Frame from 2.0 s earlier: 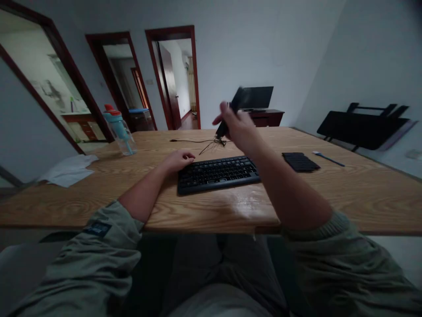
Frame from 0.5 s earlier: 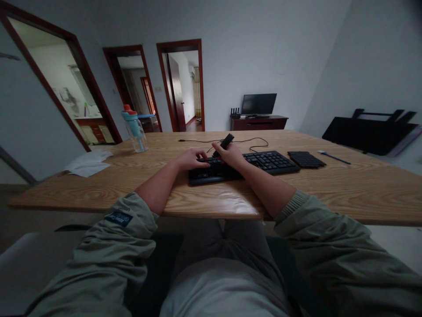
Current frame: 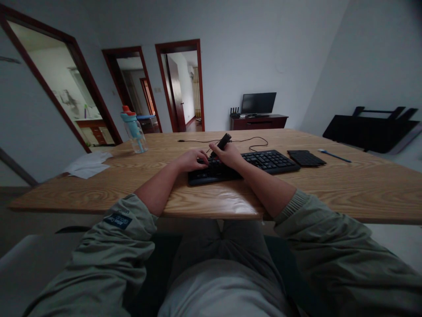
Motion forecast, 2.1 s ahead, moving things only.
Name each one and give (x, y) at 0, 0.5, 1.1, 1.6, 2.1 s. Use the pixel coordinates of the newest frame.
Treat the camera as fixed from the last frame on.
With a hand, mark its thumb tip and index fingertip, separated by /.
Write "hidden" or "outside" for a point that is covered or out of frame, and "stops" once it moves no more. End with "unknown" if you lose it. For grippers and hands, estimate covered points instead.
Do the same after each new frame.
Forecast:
left hand: (207, 166)/(209, 166) (207, 166)/(208, 166) (205, 164)/(208, 160) (204, 165)/(209, 164) (198, 161)/(200, 161)
right hand: (210, 145)/(215, 155) (211, 145)/(216, 155) (210, 149)/(214, 154) (211, 148)/(213, 154) (208, 145)/(210, 148)

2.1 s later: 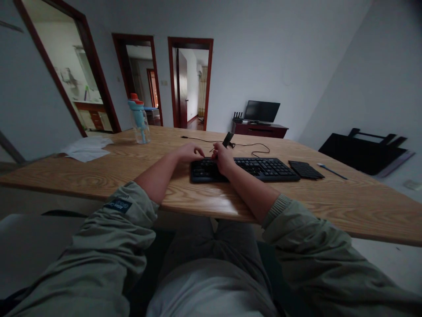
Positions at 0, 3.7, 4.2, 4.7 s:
black keycap puller: (226, 142) hidden (361, 159) hidden

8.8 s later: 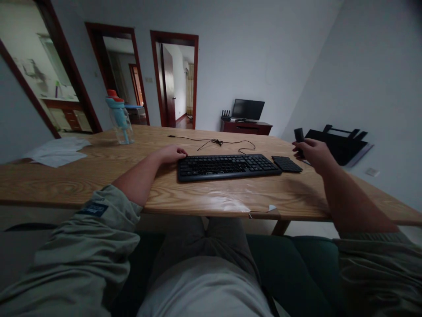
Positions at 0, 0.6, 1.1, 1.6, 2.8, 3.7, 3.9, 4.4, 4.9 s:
black keycap puller: (300, 142) (203, 140) (206, 142) stops
left hand: (186, 158)/(187, 159) (192, 154)/(193, 154) (193, 160)/(192, 160) (191, 162)/(192, 161) (193, 164)/(192, 161) stops
right hand: (295, 145)/(293, 146) (194, 141)/(199, 145) (198, 144)/(202, 146) (198, 145)/(203, 148) (197, 146)/(202, 148) (196, 145)/(202, 150) stops

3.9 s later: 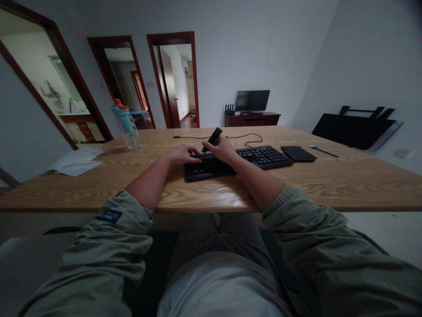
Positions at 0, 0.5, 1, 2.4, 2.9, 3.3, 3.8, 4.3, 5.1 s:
black keycap puller: (213, 139) (215, 140) (212, 140) (214, 140) (214, 140) (211, 140) (213, 140) (211, 140) (204, 141)

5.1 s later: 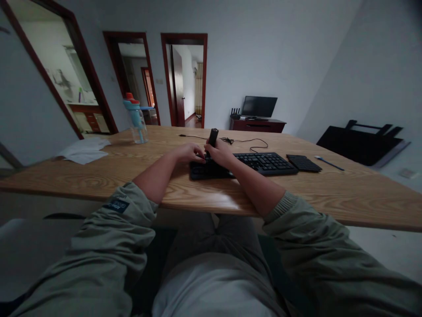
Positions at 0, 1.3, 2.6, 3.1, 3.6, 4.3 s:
black keycap puller: (212, 141) (213, 138) (200, 139) (241, 131) (337, 142) (338, 148)
right hand: (207, 145)/(207, 149) (202, 140)/(203, 145) (195, 144)/(196, 149) (229, 132)/(233, 137) (314, 143)/(321, 148) (315, 148)/(315, 155)

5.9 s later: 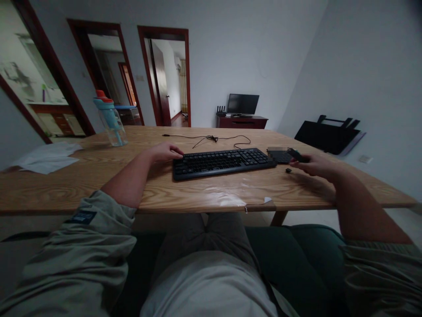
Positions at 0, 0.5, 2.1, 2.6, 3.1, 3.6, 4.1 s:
black keycap puller: (297, 157) (296, 163) (315, 158) (306, 159) (304, 159) stops
small black keycap: (288, 171) (288, 171) (306, 167) (301, 166) hidden hidden hidden
right hand: (290, 167)/(294, 163) (287, 174)/(289, 169) (308, 165)/(311, 164) (301, 166)/(304, 163) stops

